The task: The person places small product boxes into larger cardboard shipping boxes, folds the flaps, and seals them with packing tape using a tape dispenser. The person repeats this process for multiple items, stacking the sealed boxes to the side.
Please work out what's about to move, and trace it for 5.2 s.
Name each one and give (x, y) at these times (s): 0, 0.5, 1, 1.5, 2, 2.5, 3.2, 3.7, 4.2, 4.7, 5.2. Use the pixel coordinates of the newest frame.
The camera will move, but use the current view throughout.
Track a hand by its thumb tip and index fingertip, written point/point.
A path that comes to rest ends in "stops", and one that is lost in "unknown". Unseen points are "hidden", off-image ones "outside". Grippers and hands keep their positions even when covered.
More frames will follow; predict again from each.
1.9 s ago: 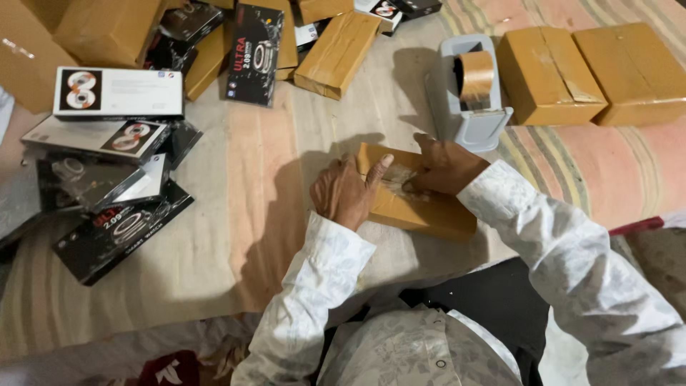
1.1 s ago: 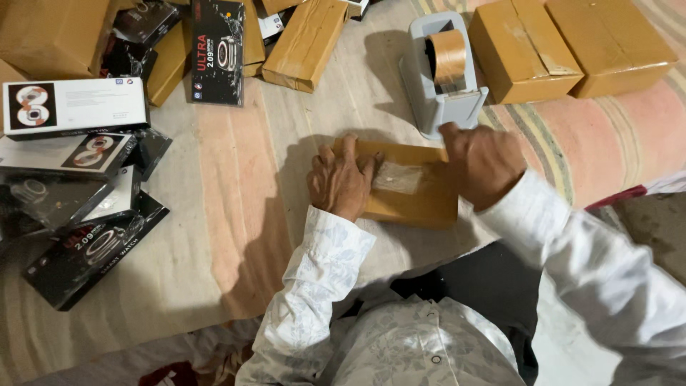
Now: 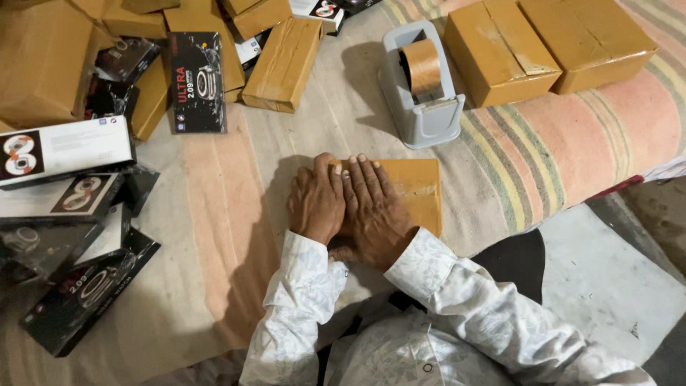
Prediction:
wide brown cardboard box with taped seam: (384, 197) (375, 198) (372, 204) (362, 199) (367, 199) (360, 203) (361, 198) (360, 189) (363, 181) (360, 185) (358, 185)
left hand: (339, 169)/(329, 159) (375, 255)/(376, 177) (332, 187)/(311, 166) (338, 168)/(333, 166) (347, 181)/(327, 161) (368, 232)/(318, 187) (352, 235)/(315, 196) (370, 219)/(349, 185) (348, 170)/(338, 143) (335, 151)/(328, 158) (331, 151)/(325, 160)
right hand: (326, 259)/(346, 170) (395, 244)/(419, 171) (418, 192)/(431, 152) (348, 182)/(356, 171) (354, 183)/(369, 154) (373, 226)/(400, 155) (385, 236)/(407, 176) (380, 221)/(387, 186) (356, 187)/(363, 148) (347, 179)/(353, 152) (343, 158)/(362, 155)

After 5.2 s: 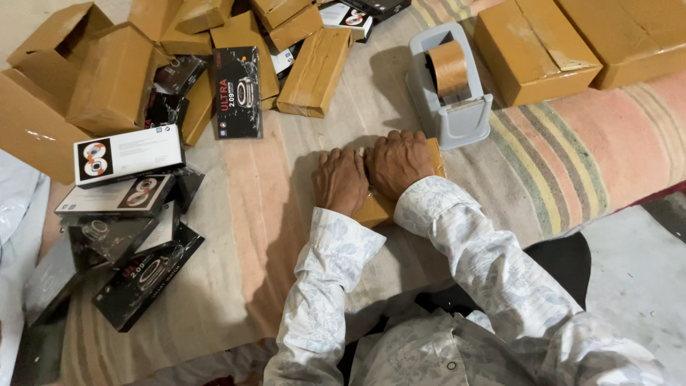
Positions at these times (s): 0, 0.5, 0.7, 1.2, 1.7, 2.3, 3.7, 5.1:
wide brown cardboard box with taped seam: (386, 182) (385, 184) (385, 184) (385, 184) (385, 184) (385, 182) (388, 184) (539, 53)
left hand: (359, 150)/(355, 159) (359, 151)/(352, 162) (359, 152)/(351, 163) (359, 154)/(352, 161) (364, 154)/(361, 157) (369, 155)/(366, 148) (369, 155)/(349, 156) (333, 222)/(329, 204)
right hand: (371, 156)/(390, 153) (366, 155)/(386, 154) (367, 155)/(386, 153) (367, 158)/(387, 153) (374, 157)/(390, 152) (377, 168)/(388, 153) (372, 198)/(392, 142) (605, 115)/(577, 99)

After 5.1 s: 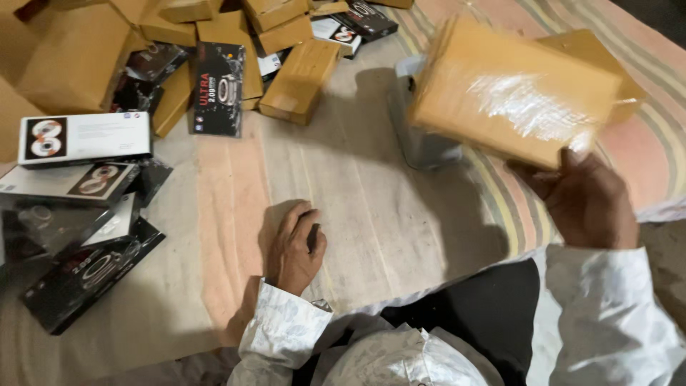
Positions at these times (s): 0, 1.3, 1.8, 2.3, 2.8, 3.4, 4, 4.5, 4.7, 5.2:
wide brown cardboard box with taped seam: (514, 94) (549, 74) stops
black ULTRA smartwatch box: (218, 89) (227, 85) (351, 171) (355, 161) (360, 170) (388, 159) stops
slim brown cardboard box with end flap: (238, 45) (238, 45) (238, 45) (248, 65) (260, 208) (261, 215) (300, 213) (354, 227) (353, 223) (328, 210)
left hand: (317, 231)/(314, 213) (254, 126)/(204, 98) (277, 137)/(248, 123) (253, 114)/(241, 112) (338, 261)/(340, 268) (311, 236)/(287, 181) (320, 180)/(303, 170) (385, 223)/(381, 220) (380, 211)/(376, 210) (289, 178)/(319, 184)
right hand: (571, 153)/(548, 137) (356, 203)/(361, 199) (333, 227)/(355, 177) (350, 200)/(359, 174) (368, 196)/(371, 181) (369, 213)/(362, 194) (354, 235)/(362, 197) (384, 190)/(374, 207) (389, 214)/(392, 197) (398, 214)/(392, 192)

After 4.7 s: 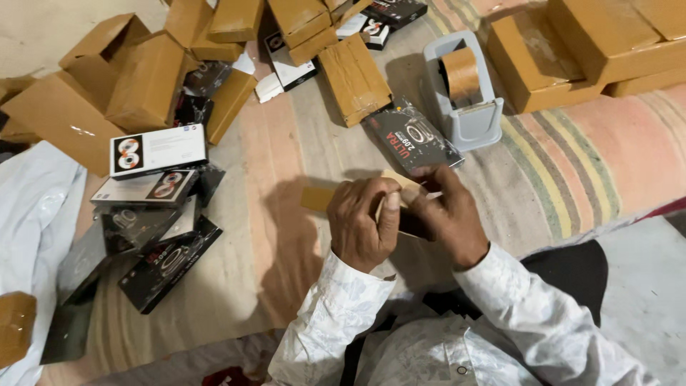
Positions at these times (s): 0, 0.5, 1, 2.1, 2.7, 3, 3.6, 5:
black ULTRA smartwatch box: (413, 137) (413, 137) (404, 133) (452, 155) (359, 192) (343, 181) (346, 170) hidden
slim brown cardboard box with end flap: (375, 206) (350, 195) (363, 209) (355, 205) (351, 196) (346, 183) (356, 185) (359, 184)
left hand: (395, 191)/(393, 191) (307, 166)/(339, 170) (342, 195)/(364, 188) (333, 158)/(349, 167) (326, 145)/(351, 152) (300, 141)/(333, 149) (319, 160)/(319, 158) (315, 167)/(321, 146)
right hand: (412, 195)/(417, 178) (425, 195)/(416, 174) (383, 173)/(412, 110) (464, 179)/(473, 169) (394, 200)/(434, 147) (379, 211)/(372, 182) (386, 176)/(386, 149) (392, 164)/(389, 145)

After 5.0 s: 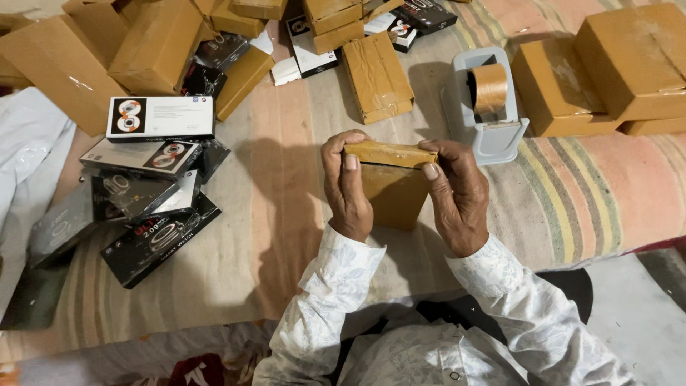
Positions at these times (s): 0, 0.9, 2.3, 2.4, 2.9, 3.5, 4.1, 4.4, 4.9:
slim brown cardboard box with end flap: (390, 182) (384, 180) (436, 174) (438, 173) (433, 178) (401, 188) (402, 177) (404, 172) (412, 171)
left hand: (349, 158)/(357, 138) (397, 172)/(362, 148) (451, 216)/(469, 136) (454, 217)/(475, 136) (451, 214)/(482, 145) (427, 225)/(450, 160) (441, 210)/(450, 152) (448, 202)/(453, 150) (448, 201)/(438, 165)
right hand: (428, 167)/(426, 148) (424, 180)/(417, 148) (466, 196)/(483, 177) (470, 195)/(488, 176) (475, 195)/(491, 163) (447, 200)/(455, 174) (500, 101)/(516, 93) (501, 96)/(503, 87) (509, 96)/(525, 75)

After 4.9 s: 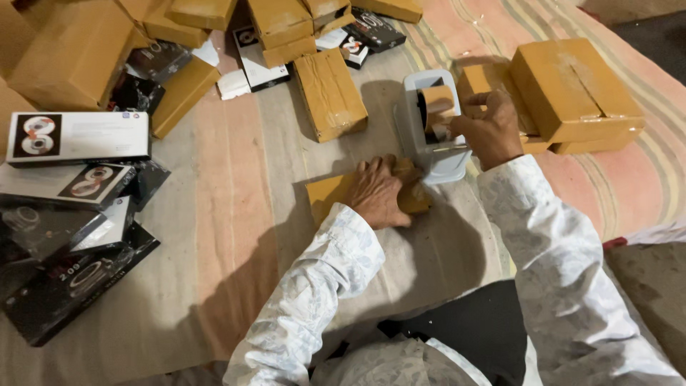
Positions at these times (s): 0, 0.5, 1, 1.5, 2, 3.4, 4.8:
slim brown cardboard box with end flap: (368, 195) (368, 195) (366, 197) (334, 234) (336, 239) (361, 204) (374, 190)
left hand: (403, 225)/(392, 189) (406, 226)/(409, 176) (407, 229)/(416, 175) (368, 273)/(388, 216) (366, 278)/(375, 222) (369, 195)/(339, 160) (361, 184)/(371, 153)
right hand: (454, 125)/(467, 107) (453, 161)/(470, 153) (442, 176)/(444, 178) (422, 236)/(407, 201) (393, 227)/(380, 178) (389, 199)/(381, 149) (407, 163)/(408, 145)

